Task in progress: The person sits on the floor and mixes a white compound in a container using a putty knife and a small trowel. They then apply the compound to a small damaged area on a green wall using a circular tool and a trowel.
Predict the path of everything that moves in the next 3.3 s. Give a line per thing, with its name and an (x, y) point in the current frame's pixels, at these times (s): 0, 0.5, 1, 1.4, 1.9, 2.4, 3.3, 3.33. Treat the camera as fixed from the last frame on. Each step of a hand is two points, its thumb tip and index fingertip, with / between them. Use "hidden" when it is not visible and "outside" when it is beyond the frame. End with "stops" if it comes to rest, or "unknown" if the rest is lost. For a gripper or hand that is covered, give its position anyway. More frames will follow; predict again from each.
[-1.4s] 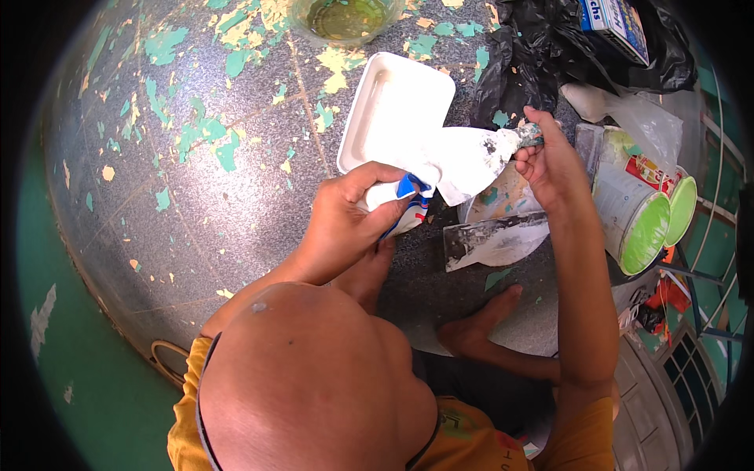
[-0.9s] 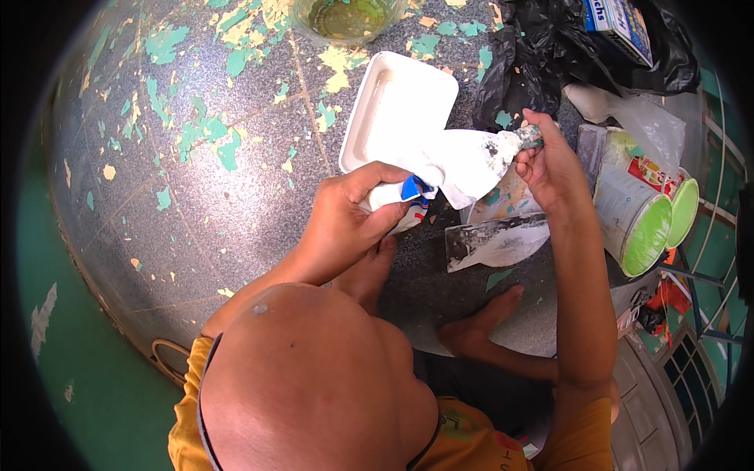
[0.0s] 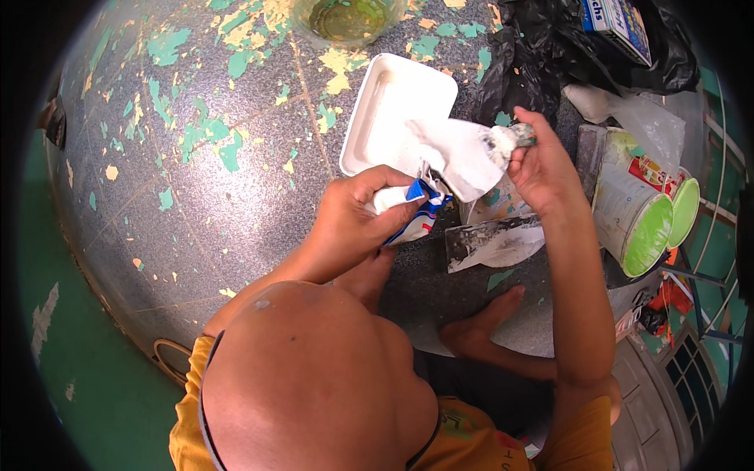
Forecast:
putty knife with paint-crusted handle: (485, 151) (493, 128) (476, 132) (454, 163) (449, 162) (470, 158) stops
blue and white compound pouch: (410, 206) (391, 217) (359, 121) (553, 80) (546, 88) (543, 78) stops
white rectangular tray: (397, 115) (397, 115) (397, 115) (397, 115) (397, 115) (397, 115) (411, 128) (412, 129)
left hand: (417, 205)/(415, 195) (400, 211)/(398, 195) (355, 136)/(341, 91) (503, 85)/(539, 57) (540, 74)/(542, 55) (348, 113)/(331, 121) (371, 125)/(356, 133) (371, 124)/(356, 133)
right hand: (520, 110)/(520, 124) (547, 98)/(543, 112) (480, 106)/(490, 124) (431, 150)/(460, 142) (436, 155)/(460, 146) (456, 149)/(479, 141) stops

